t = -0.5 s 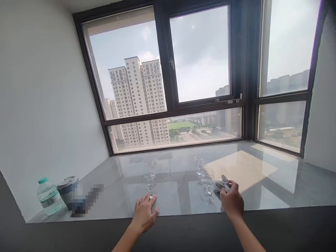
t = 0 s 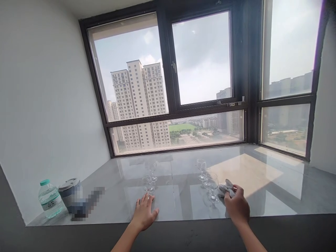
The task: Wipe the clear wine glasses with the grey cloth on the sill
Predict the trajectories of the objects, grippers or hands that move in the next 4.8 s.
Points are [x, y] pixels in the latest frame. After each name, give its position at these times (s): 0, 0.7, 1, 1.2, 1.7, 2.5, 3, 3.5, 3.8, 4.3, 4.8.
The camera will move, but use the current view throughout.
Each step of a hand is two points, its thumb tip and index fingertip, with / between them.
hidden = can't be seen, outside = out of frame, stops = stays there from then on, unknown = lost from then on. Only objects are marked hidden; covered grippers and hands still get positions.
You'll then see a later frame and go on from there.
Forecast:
clear wine glass: [213, 188] [213, 188] [213, 188] [213, 188] [213, 188] [191, 182] [165, 170] stops
clear wine glass: [204, 175] [204, 175] [204, 175] [204, 175] [204, 175] [204, 175] [204, 175] [204, 175] [206, 180] [165, 178] [163, 177]
left hand: [156, 210]/[154, 200] [156, 201]/[154, 193] [156, 200]/[153, 191] [156, 199]/[153, 191] [159, 200]/[161, 203] [196, 204]/[195, 194] [173, 183]/[167, 178] [204, 197]/[202, 186] [214, 196]/[211, 188] [170, 191]/[168, 184] [194, 197]/[192, 186]

